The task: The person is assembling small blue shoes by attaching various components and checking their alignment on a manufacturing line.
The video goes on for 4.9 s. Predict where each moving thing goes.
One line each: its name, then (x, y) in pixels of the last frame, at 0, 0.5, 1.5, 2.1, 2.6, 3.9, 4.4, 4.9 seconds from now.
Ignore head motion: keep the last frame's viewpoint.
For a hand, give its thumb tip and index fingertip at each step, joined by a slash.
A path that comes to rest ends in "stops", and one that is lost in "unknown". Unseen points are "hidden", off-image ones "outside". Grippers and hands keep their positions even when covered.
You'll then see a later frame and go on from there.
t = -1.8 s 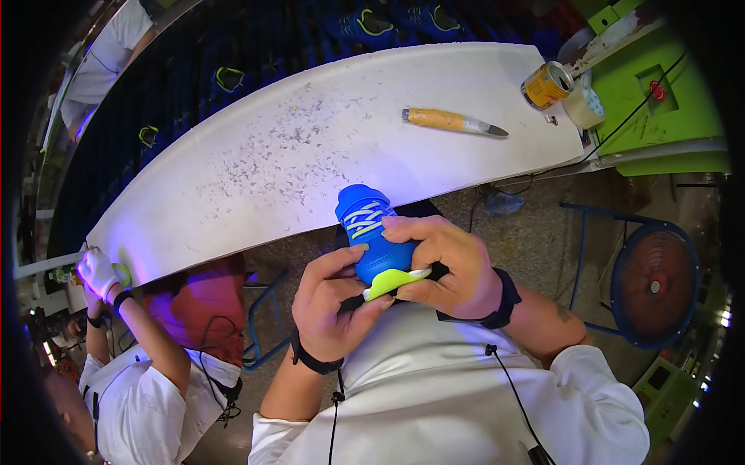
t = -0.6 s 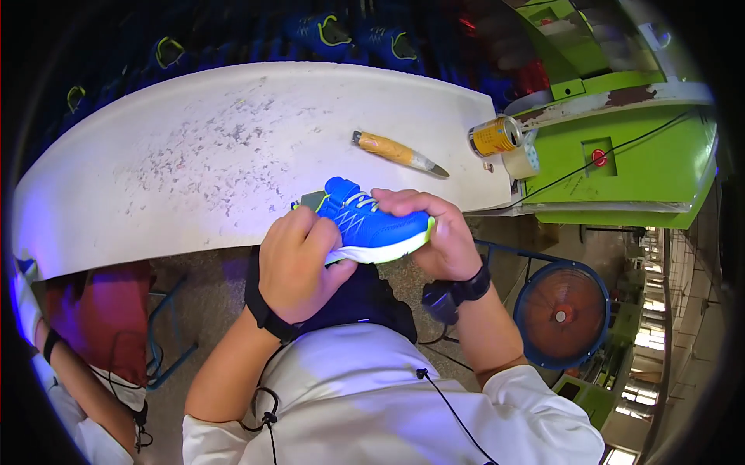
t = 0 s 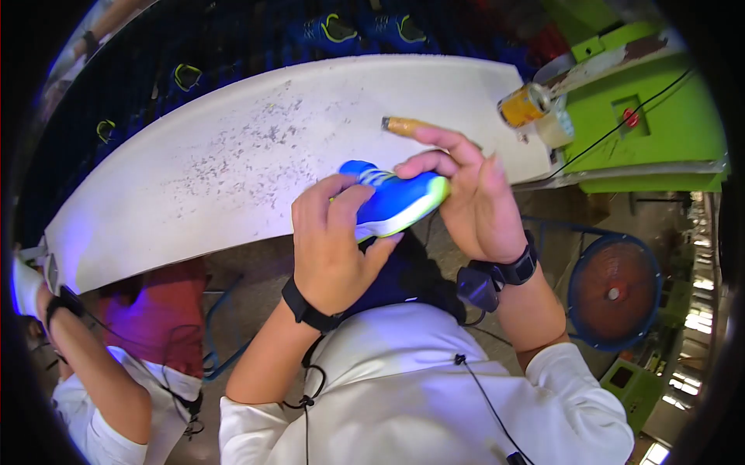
blue shoe with white and lime sole: (390, 200) (328, 255) (312, 257) (305, 215) (315, 179) (329, 220) (303, 236) hidden
left hand: (388, 235)/(367, 200) (365, 322)/(305, 267) (340, 311)/(298, 268) (291, 252)/(259, 221) (338, 222)/(304, 172) (336, 255)/(296, 180) (311, 288)/(271, 219) (271, 251)/(262, 237)
right hand: (471, 161)/(420, 134) (348, 282)/(360, 246) (325, 276)/(349, 255) (344, 202)/(344, 176) (322, 218)/(294, 162) (344, 256)/(344, 166) (333, 263)/(312, 193) unknown

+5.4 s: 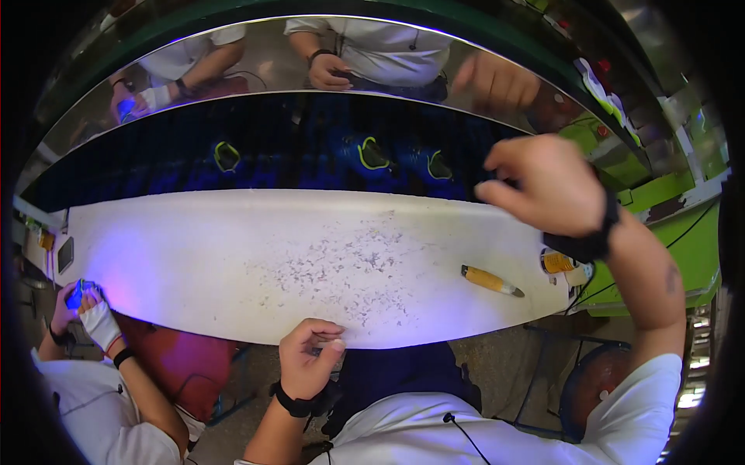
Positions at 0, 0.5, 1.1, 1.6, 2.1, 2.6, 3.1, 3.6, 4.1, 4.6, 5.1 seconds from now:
blue laced shoe upper: (428, 165) (429, 168) (405, 291) (404, 291) (410, 324) (445, 329) (462, 343) (454, 358) (451, 361) (471, 347) (474, 333)
white and lime shoe sole: hidden hidden (624, 105) (511, 18) (541, 230) (478, 370) (473, 372) (461, 396) (457, 401) (479, 378) (484, 357)
left hand: (343, 344)/(337, 332) (334, 343)/(328, 326) (418, 351)/(412, 293) (398, 330)/(411, 284) (398, 350)/(430, 326) (454, 340)/(450, 311) (459, 384)/(446, 376) (449, 403)/(438, 396) (447, 408)/(435, 399) (468, 382)/(467, 380) (459, 360)/(454, 353)
right hand: (499, 178)/(508, 154) (418, 176)/(411, 145) (626, 107)/(624, 95) (518, 43)/(514, 39) (591, 270)/(587, 264) (499, 363)/(491, 356) (471, 380)/(480, 367) (458, 406)/(477, 388) (458, 416)/(477, 393) (504, 373)/(472, 353) (523, 332)/(495, 338)

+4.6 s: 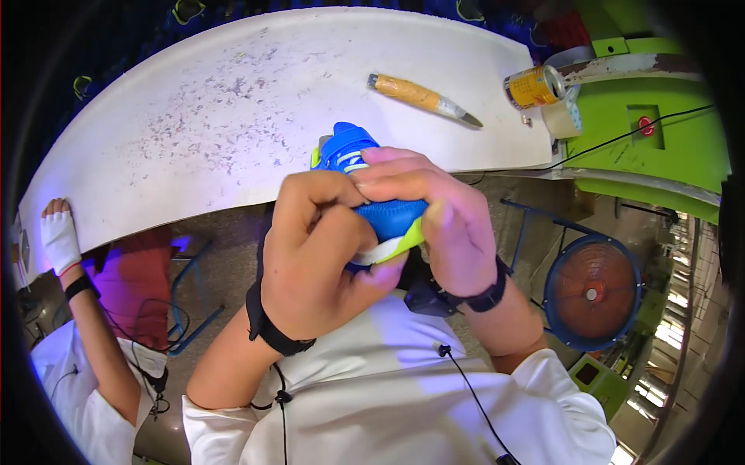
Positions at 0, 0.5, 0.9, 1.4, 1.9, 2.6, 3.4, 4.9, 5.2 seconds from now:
blue laced shoe upper: (367, 184) (385, 168) (397, 156) (337, 168) (335, 220) (327, 215) (302, 193) (260, 158) (320, 118)
white and lime shoe sole: (390, 244) (409, 209) (414, 188) (355, 226) (328, 281) (328, 274) (285, 246) (329, 122) (364, 122)
left hand: (383, 253)/(365, 246) (377, 219)/(359, 205) (391, 207)/(372, 187) (388, 249)/(351, 183) (348, 330)/(281, 252) (306, 327)/(269, 272) (292, 271)/(251, 225) (308, 206)/(263, 149) (333, 174)/(298, 101)
right hand: (428, 228)/(371, 196) (473, 159)/(422, 173) (442, 184)/(445, 151) (528, 171)/(420, 135) (320, 284)/(354, 257) (309, 280)/(344, 247) (299, 240)/(319, 212) (312, 172)/(287, 68) (338, 68)/(297, 45)

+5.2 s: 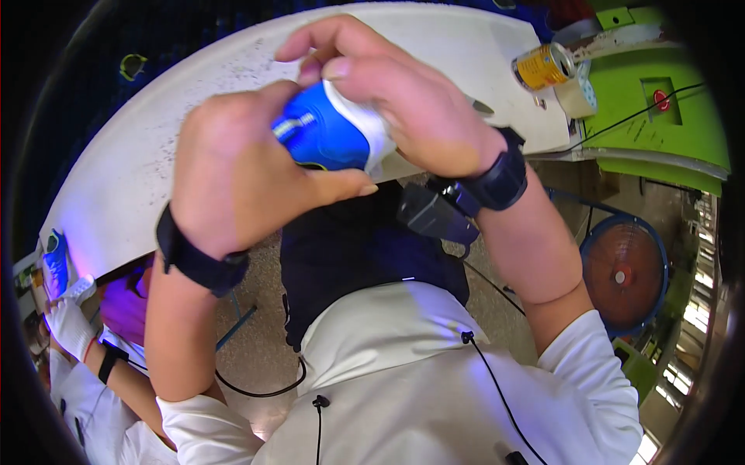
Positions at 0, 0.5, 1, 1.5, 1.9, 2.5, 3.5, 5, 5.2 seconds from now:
blue laced shoe upper: (317, 130) (254, 171) (277, 221) hidden hidden hidden hidden hidden hidden
white and lime shoe sole: (364, 126) (314, 175) (290, 254) hidden hidden hidden hidden hidden hidden
left hand: (343, 179)/(298, 112) (324, 246)/(262, 114) (306, 265)/(248, 218) (248, 220)/(234, 187) (237, 233)/(231, 215) unknown
right hand: (328, 78)/(285, 59) (309, 234)/(296, 92) (310, 246)/(288, 176) unknown

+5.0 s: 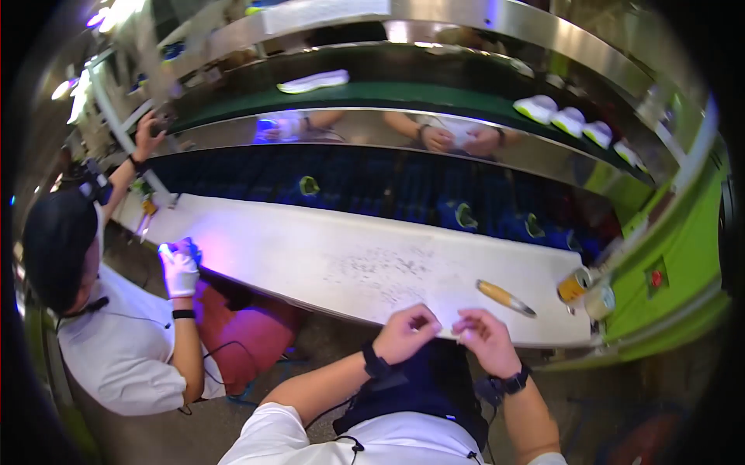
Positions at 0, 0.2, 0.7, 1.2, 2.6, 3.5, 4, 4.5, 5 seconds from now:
left hand: (432, 323)/(430, 323) (420, 315)/(416, 314) (415, 319)/(407, 319) (416, 316)/(406, 319) (419, 320)/(412, 318) stops
right hand: (474, 323)/(469, 306) (473, 310)/(466, 302) (470, 310)/(465, 303) (464, 315)/(461, 308) (462, 316)/(460, 307) (453, 322)/(452, 311) (456, 325)/(456, 314) stops

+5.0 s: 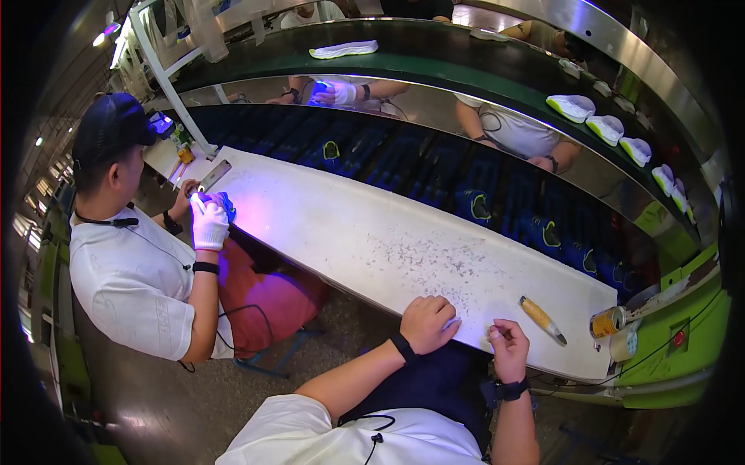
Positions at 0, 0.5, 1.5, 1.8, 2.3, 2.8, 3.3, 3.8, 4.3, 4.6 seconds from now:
blue laced shoe upper: (544, 231) (544, 231) (544, 231) (544, 231) (544, 231) (544, 231) (531, 207) (511, 292) (498, 311) (534, 296)
white and lime shoe sole: (604, 129) (604, 129) (604, 129) (604, 129) (604, 129) (604, 129) (604, 129) (589, 126) (574, 124) (545, 317)
left hand: (457, 322)/(450, 317) (456, 322)/(451, 316) (455, 321)/(447, 318) (454, 322)/(447, 318) (452, 321)/(447, 318) (443, 322)/(440, 309) (443, 327)/(440, 312) (464, 337)/(479, 306) (434, 334)/(463, 321) (487, 298)/(493, 278)
right hand: (492, 333)/(495, 323) (488, 334)/(491, 324) (484, 334)/(487, 325) (484, 335)/(486, 325) (482, 335)/(484, 326) (500, 297)/(501, 284) (514, 232)/(525, 228) (555, 109)/(560, 101) (598, 158)/(599, 148) (567, 331)/(565, 325)

